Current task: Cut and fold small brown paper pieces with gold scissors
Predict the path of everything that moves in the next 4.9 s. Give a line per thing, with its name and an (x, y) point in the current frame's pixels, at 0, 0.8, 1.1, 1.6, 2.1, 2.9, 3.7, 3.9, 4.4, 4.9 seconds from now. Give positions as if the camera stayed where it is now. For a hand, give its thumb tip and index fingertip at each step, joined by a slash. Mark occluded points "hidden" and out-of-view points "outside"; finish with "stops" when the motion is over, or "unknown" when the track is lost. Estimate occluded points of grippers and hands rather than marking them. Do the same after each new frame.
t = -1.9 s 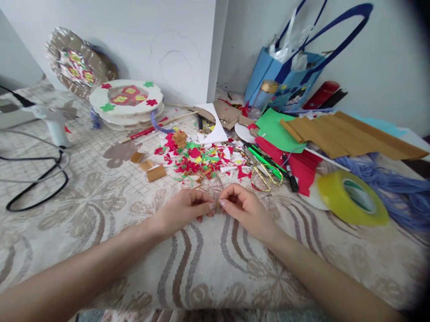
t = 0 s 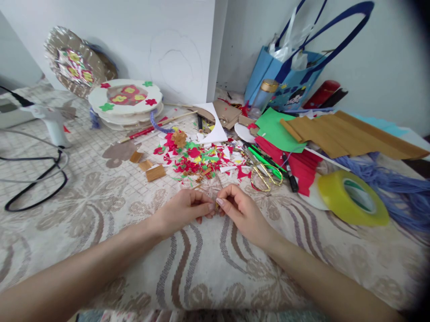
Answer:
right hand: (221, 200)/(221, 203) (220, 200)/(221, 204) (221, 200)/(221, 203) (221, 195)/(221, 196) (219, 200)/(222, 196) (220, 199)/(221, 196) (220, 201)/(222, 195) (219, 201)/(221, 196) (219, 200)/(219, 197) (225, 192)/(224, 192)

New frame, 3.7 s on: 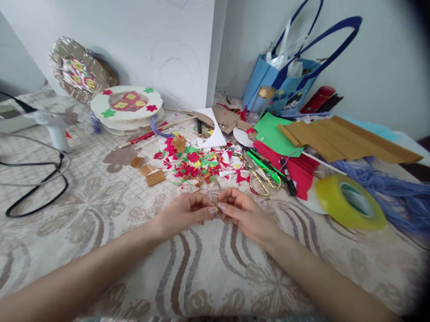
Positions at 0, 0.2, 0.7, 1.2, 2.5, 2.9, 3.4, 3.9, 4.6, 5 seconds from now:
gold scissors: (258, 174) (258, 174) (258, 174) (258, 174) (238, 188) (236, 191) (235, 190) (235, 190) (232, 188) (223, 207)
small folded brown paper piece: (217, 208) (216, 211) (215, 210) (217, 205) (214, 196) (215, 200) (215, 199) (215, 199) (209, 188) (201, 176)
left hand: (218, 211)/(217, 216) (217, 211)/(216, 216) (217, 210)/(214, 217) (217, 210)/(214, 215) (213, 199)/(211, 204) (216, 203)/(213, 208) (216, 202)/(213, 208) (217, 203)/(214, 209) (211, 190)/(208, 198) (200, 177)/(200, 184)
right hand: (219, 205)/(221, 200) (218, 206)/(220, 201) (218, 205)/(218, 202) (224, 197)/(223, 197) (222, 195)/(226, 193) (218, 197)/(222, 195) (218, 196)/(221, 195) (219, 196)/(221, 193) (224, 189)/(220, 197) (212, 211)/(221, 219)

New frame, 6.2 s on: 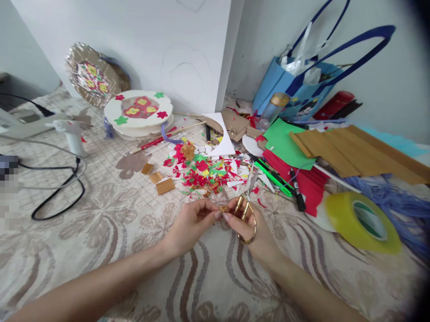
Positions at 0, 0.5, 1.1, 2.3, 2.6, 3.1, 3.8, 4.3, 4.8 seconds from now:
gold scissors: (245, 204) (248, 201) (249, 201) (246, 203) (242, 213) (241, 215) (227, 223) stops
small folded brown paper piece: (224, 209) (223, 213) (225, 213) (222, 208) (217, 202) (208, 194) (206, 187) (208, 190) (208, 191)
left hand: (223, 214)/(220, 215) (225, 217)/(222, 220) (226, 217)/(223, 222) (222, 209)/(219, 215) (219, 203)/(215, 210) (208, 194)/(209, 201) (204, 189)/(206, 194) (207, 192)/(208, 197) (209, 194)/(208, 198)
right hand: (225, 214)/(230, 208) (227, 209)/(231, 207) (228, 210)/(233, 206) (229, 209)/(229, 210) (232, 213)/(229, 221) (234, 210)/(224, 222) (220, 228)/(224, 237) (219, 226)/(226, 235) (218, 227)/(229, 237)

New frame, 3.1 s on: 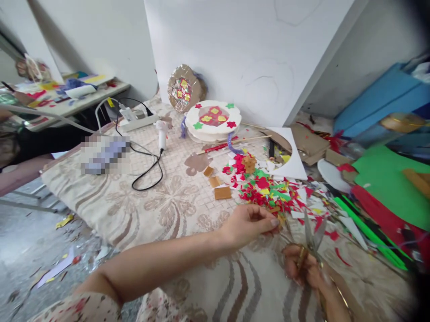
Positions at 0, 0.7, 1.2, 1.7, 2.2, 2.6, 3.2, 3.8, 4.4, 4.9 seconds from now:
gold scissors: (314, 259) (298, 262) (296, 260) (297, 263) (294, 262) (292, 261) (293, 263) (298, 265) (298, 265) (303, 268)
small folded brown paper piece: (282, 220) (278, 211) (282, 215) (281, 217) (280, 215) (280, 215) (280, 217) (281, 220) (282, 222) (282, 226)
left hand: (286, 221)/(278, 227) (277, 212)/(276, 218) (282, 218)/(279, 222) (284, 220)/(279, 224) (283, 218)/(278, 224) (283, 219)/(278, 222) (283, 220)/(278, 224) (288, 226)/(280, 230) (287, 226)/(281, 231) (289, 232)/(282, 235)
right hand: (306, 250)/(283, 256) (290, 265)/(289, 276) (289, 263)/(292, 275) (287, 262)/(297, 281) (284, 263)/(294, 280) (284, 264)/(294, 282) (284, 265)/(295, 286) (288, 264)/(302, 286) (289, 268)/(299, 288) (294, 271)/(308, 288)

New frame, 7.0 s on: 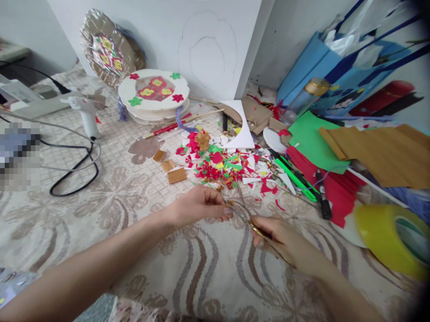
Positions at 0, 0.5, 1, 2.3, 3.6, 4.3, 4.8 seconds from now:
gold scissors: (255, 229) (255, 230) (255, 232) (261, 237) (259, 234) (261, 218) (263, 225)
small folded brown paper piece: (229, 204) (229, 205) (228, 209) (230, 214) (228, 211) (227, 215) (231, 213)
left hand: (233, 214)/(229, 217) (232, 216)/(229, 218) (230, 220)/(231, 222) (229, 225)/(228, 227) (229, 222)/(229, 223) (230, 219)/(227, 220) (235, 218)/(231, 217)
right hand: (247, 238)/(265, 244) (246, 237)/(264, 244) (249, 241)/(266, 247) (259, 255)/(270, 252) (252, 243)/(269, 247) (251, 225)/(266, 232) unknown

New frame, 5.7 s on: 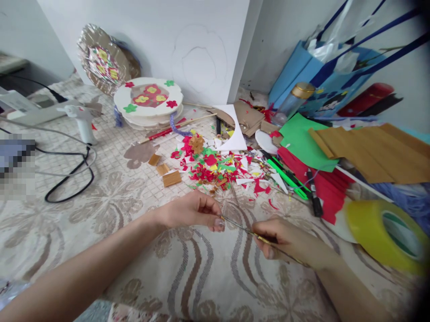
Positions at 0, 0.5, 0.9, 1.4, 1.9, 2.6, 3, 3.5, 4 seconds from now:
gold scissors: (259, 237) (259, 239) (262, 243) (260, 243) (259, 240) (273, 197) (269, 183) (256, 190) (256, 190)
small folded brown paper piece: (221, 220) (220, 222) (221, 227) (221, 227) (220, 226) (223, 214) (228, 215) (234, 217) (231, 220)
left hand: (223, 227)/(222, 229) (223, 231)/(223, 233) (223, 235)/(222, 236) (225, 238)/(222, 238) (225, 236)/(222, 237) (223, 216)/(222, 218) (224, 213)/(229, 212) (227, 219)/(230, 217) (229, 223)/(228, 223)
right hand: (259, 254)/(270, 251) (255, 255)/(269, 252) (259, 260)/(270, 258) (261, 261)/(269, 259) (252, 258)/(270, 256) (266, 201)/(275, 208) (273, 194)/(274, 187) (242, 220)/(240, 221) (237, 223)/(236, 227)

